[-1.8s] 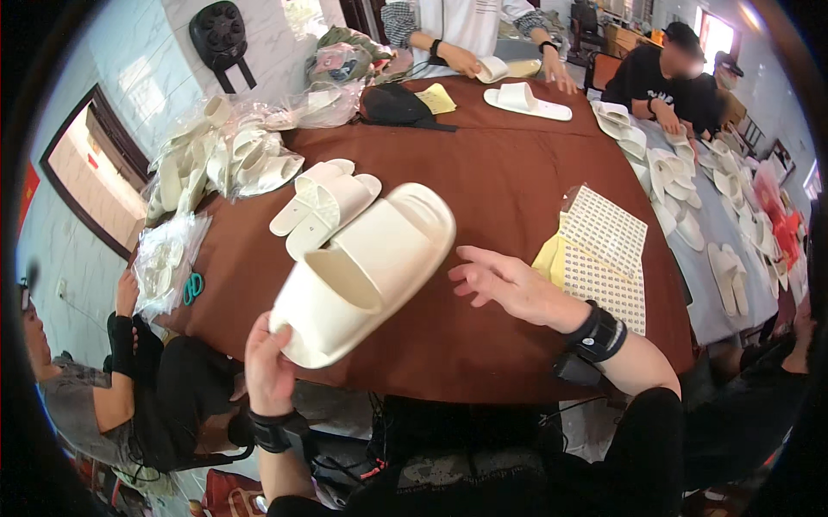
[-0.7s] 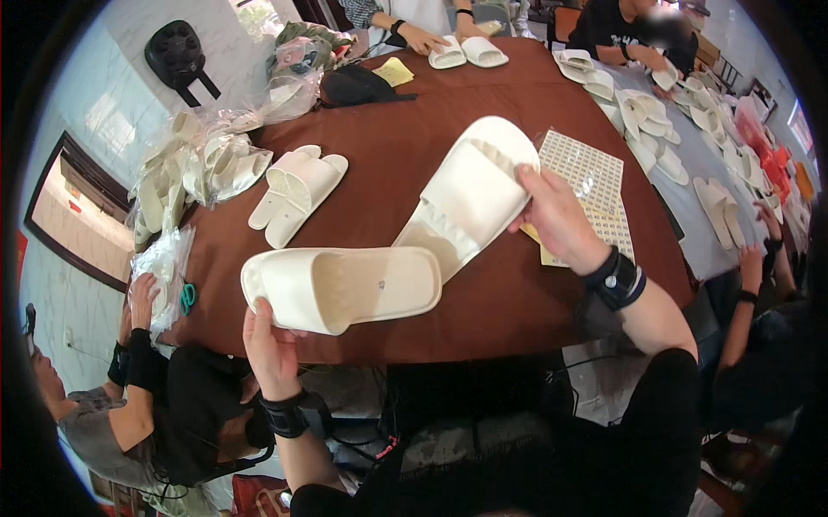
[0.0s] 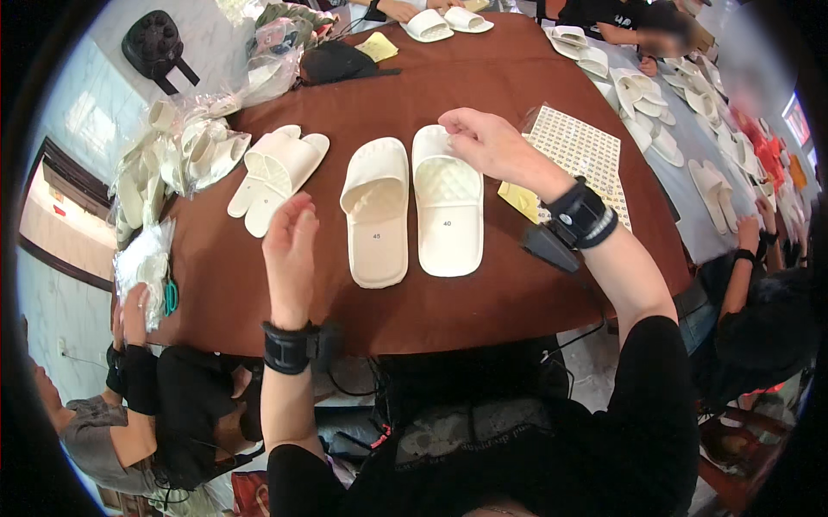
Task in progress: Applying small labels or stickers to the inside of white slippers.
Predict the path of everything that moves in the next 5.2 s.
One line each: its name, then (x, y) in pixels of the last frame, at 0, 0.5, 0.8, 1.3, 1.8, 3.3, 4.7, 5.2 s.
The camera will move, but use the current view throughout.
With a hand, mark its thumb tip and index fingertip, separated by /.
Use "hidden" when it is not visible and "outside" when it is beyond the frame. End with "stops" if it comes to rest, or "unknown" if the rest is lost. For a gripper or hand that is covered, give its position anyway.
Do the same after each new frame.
left hand: (302, 215)/(301, 199) (381, 283)/(374, 261) (385, 280)/(381, 263) (377, 233)/(377, 225) (371, 245)/(372, 232) (378, 273)/(380, 251) stops
right hand: (449, 138)/(445, 120) (411, 215)/(393, 204) (414, 223)/(396, 214) (420, 227)/(401, 216) (419, 228)/(400, 216) (400, 230)/(383, 217) stops

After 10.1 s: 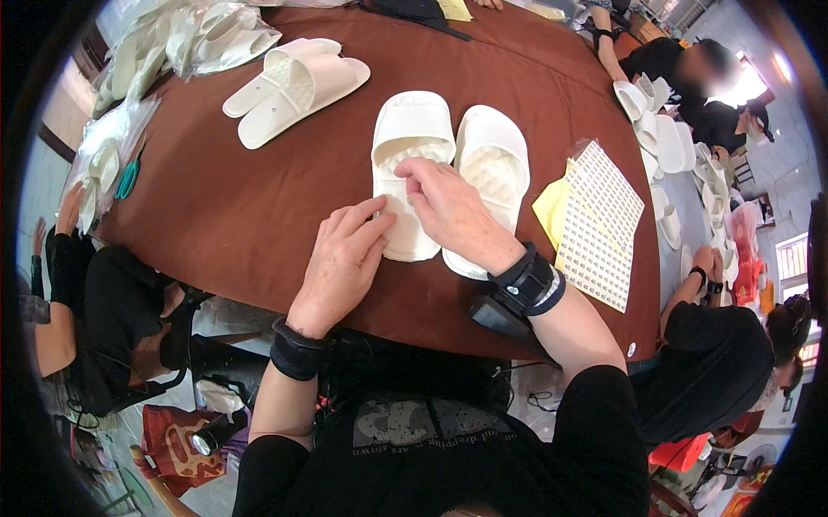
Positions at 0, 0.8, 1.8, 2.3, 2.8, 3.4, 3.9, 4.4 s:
small size 40 sticker: (412, 200) (412, 200) (412, 200) (412, 200) (412, 200) (430, 201) stops
right hand: (415, 191)/(404, 172) (411, 187)/(401, 174) (413, 194)/(402, 179) (421, 183)/(416, 175) (419, 188)/(413, 180) (438, 193)/(434, 181) stops

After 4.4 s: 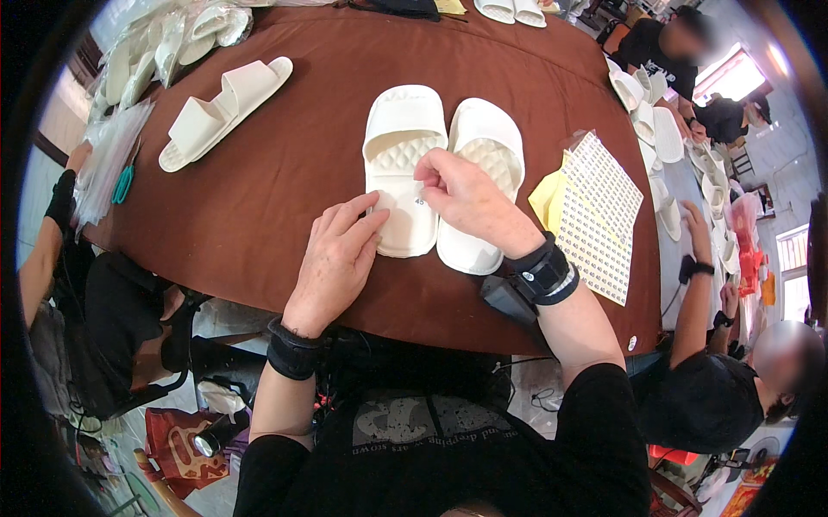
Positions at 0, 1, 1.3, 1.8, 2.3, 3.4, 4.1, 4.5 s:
white slipper (right foot, first pair): (488, 164) (488, 164) (488, 164) (488, 164) (488, 164) (479, 187) (484, 219) (466, 255)
left hand: (371, 236)/(382, 213) (370, 235)/(381, 212) (370, 235)/(381, 213) (371, 234)/(382, 211) (368, 230)/(379, 210) (366, 229)/(372, 211) (354, 228)/(361, 210) (351, 168)/(366, 139)
right hand: (427, 189)/(425, 180) (423, 198)/(424, 185) (425, 197)/(426, 185) (417, 186)/(426, 176) (413, 185)/(420, 176) (490, 162)/(486, 113) (487, 206)/(503, 135) (479, 240)/(488, 175)

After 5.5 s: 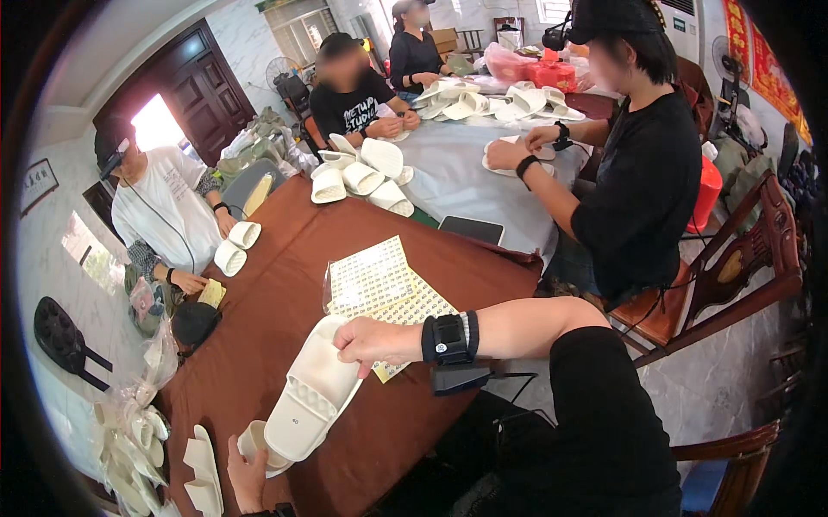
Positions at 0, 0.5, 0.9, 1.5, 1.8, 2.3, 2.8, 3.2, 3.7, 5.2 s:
white slipper (left foot, first pair): (263, 448) (280, 460) (275, 459) (272, 460) (270, 462) (269, 464) (261, 448) (252, 256) (322, 194) (322, 194)
white slipper (right foot, first pair): (314, 386) (315, 400) (307, 409) (304, 433) (301, 435) (300, 438) (293, 417) (292, 244) (348, 197) (348, 197)
white slipper (right foot, second pair): hidden hidden hidden hidden hidden hidden hidden (218, 469) (218, 469) (135, 454)
left hand: (260, 451)/(233, 435) (269, 469)/(240, 452) (274, 469)/(245, 457) (288, 465)/(266, 458) (288, 464)/(269, 458) (287, 466)/(269, 456) (273, 486)/(264, 477) outside/(291, 514) (291, 516)/(277, 511) (155, 502)/(154, 493)
right hand: (339, 357)/(339, 360) (338, 385)/(335, 386) (326, 399)/(331, 400) (320, 428)/(320, 432) (310, 426)/(312, 433) (306, 429)/(302, 435) (299, 402)/(290, 404) (314, 231)/(311, 236) (302, 302)/(292, 301) (367, 387)/(356, 394)

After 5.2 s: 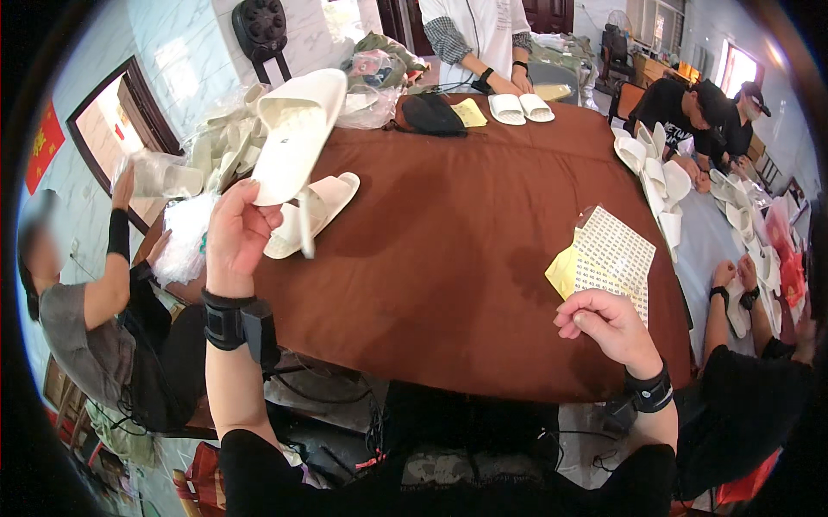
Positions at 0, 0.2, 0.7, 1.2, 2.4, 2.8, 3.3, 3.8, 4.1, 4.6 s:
white slipper (right foot, second pair): (298, 134) (379, 159) (498, 257) stops
white slipper (left foot, second pair): (305, 222) (389, 239) (431, 231) (427, 226) (451, 243) stops
left hand: (251, 185)/(262, 179) (327, 212)/(340, 207) (463, 283)/(472, 282) (402, 251)/(396, 230) (448, 261)/(449, 245) (465, 262)/(473, 262) (465, 280)/(474, 276) (470, 289)/(483, 284) stops
right hand: (575, 315)/(561, 311) (571, 319)/(558, 314) (542, 324)/(528, 309) (517, 275)/(508, 263) (501, 270)/(494, 251) (498, 268)/(490, 252) (501, 266)/(494, 247) stops

